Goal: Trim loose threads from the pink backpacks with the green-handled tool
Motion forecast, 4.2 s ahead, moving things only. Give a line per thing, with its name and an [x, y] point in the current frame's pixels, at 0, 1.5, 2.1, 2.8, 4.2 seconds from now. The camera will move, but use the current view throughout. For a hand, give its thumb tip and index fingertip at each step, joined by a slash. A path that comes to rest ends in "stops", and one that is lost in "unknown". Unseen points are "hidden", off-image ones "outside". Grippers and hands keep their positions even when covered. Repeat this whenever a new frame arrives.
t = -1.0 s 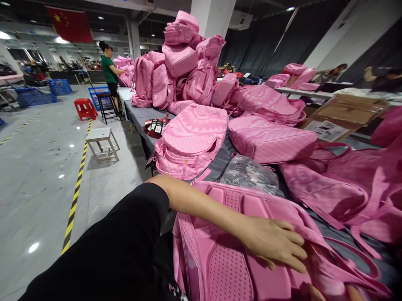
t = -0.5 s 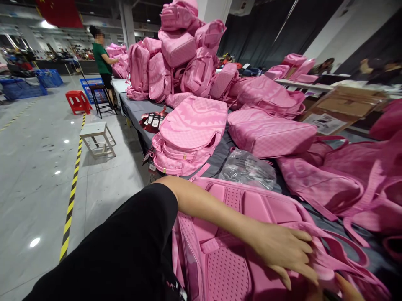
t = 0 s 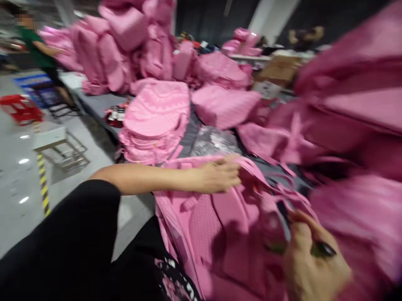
green-handled thread trimmer: [301, 248] [301, 261] [303, 256] [295, 272] [237, 230]
pink patterned backpack: [229, 230] [223, 211] [221, 210] [217, 214] [216, 220]
left hand: [231, 188]/[234, 183] [251, 227]/[252, 228] [252, 225]/[253, 226] [228, 296]/[248, 293] [233, 186]/[256, 183]
right hand: [321, 231]/[301, 215] [276, 233]/[273, 237] [277, 230]/[275, 237] [275, 241]/[286, 226] [229, 217]/[232, 205]

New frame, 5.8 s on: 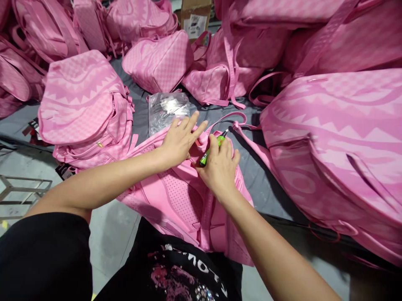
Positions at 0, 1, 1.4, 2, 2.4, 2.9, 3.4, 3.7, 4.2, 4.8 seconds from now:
green-handled thread trimmer: [214, 148] [235, 173] [213, 170] [213, 172] [211, 171] [210, 174] [194, 172] [188, 168] [185, 164] [188, 165]
pink patterned backpack: [188, 191] [191, 185] [191, 188] [191, 188] [191, 189] [189, 192] [182, 203] [184, 198] [185, 195] [188, 190]
left hand: [188, 151]/[205, 122] [194, 151]/[214, 125] [196, 148]/[212, 126] [196, 145]/[212, 126] [196, 146]/[212, 126] [173, 152]/[201, 121] [157, 145]/[180, 118] [158, 148]/[181, 118] [160, 144]/[172, 114] [160, 140]/[174, 115]
right hand: [198, 159]/[211, 135] [221, 168]/[220, 159] [206, 171]/[197, 165] [205, 172]/[196, 166] [204, 172]/[196, 165] [203, 176]/[194, 167] [190, 175]/[183, 165] [183, 169]/[176, 160] [181, 165]/[175, 154] [185, 165]/[177, 156]

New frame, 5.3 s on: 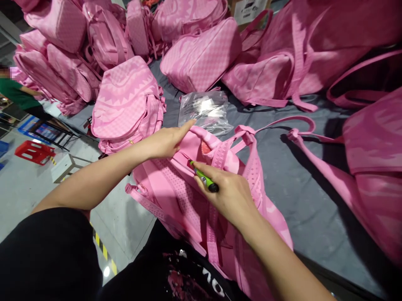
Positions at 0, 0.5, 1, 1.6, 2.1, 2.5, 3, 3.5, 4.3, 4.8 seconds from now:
green-handled thread trimmer: [203, 176] [196, 166] [195, 165] [196, 164] [193, 166] [197, 165] [338, 113] hidden hidden hidden
pink patterned backpack: [204, 205] [201, 204] [200, 203] [200, 203] [197, 205] [199, 206] [184, 198] [183, 189] [182, 173] [182, 175]
left hand: [174, 146]/[192, 122] [180, 146]/[198, 121] [182, 148]/[199, 121] [182, 146]/[199, 121] [182, 147]/[198, 121] [183, 146]/[199, 121] [147, 157]/[153, 132] unknown
right hand: [198, 176]/[191, 165] [189, 166]/[185, 155] [189, 165]/[186, 154] [189, 165]/[185, 155] [189, 167]/[184, 155] [188, 165]/[184, 155] [291, 116]/[277, 107] [211, 132]/[208, 130] [208, 132]/[209, 127] [209, 134]/[210, 133]

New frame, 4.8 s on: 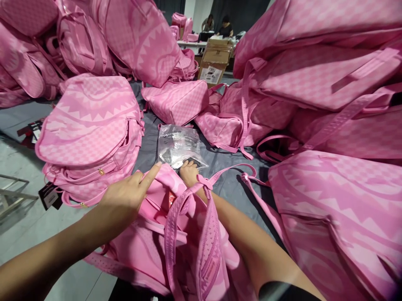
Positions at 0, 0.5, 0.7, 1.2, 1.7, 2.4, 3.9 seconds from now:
green-handled thread trimmer: hidden hidden [230, 162] [263, 299] [191, 227] [166, 211] hidden
pink patterned backpack: [176, 234] [170, 244] [169, 249] outside [163, 279] [164, 255] hidden
black card with pink print: hidden hidden [207, 159] [188, 230] [146, 205] hidden hidden
left hand: [137, 187]/[159, 166] [141, 190]/[162, 164] [147, 190]/[161, 163] [177, 220]/[181, 223] [141, 217]/[146, 212] [144, 205]/[136, 179] unknown

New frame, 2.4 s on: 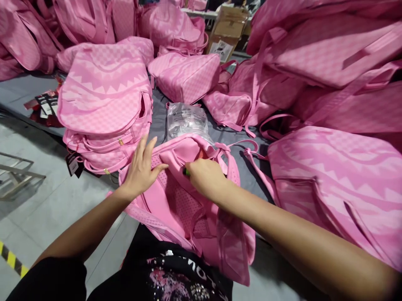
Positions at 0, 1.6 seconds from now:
right hand: [185, 168]/[186, 172] outside

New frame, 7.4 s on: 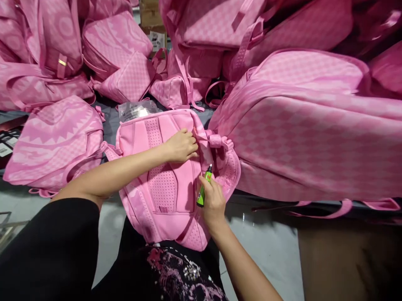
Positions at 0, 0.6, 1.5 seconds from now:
green-handled thread trimmer: [204, 186] [216, 184] [214, 164]
pink patterned backpack: [166, 176] [171, 170] [163, 160]
left hand: [198, 156]/[193, 152] [186, 146]/[179, 135] [189, 163]/[188, 161]
right hand: [203, 190]/[202, 177] [205, 178]/[210, 171] [200, 159]/[202, 162]

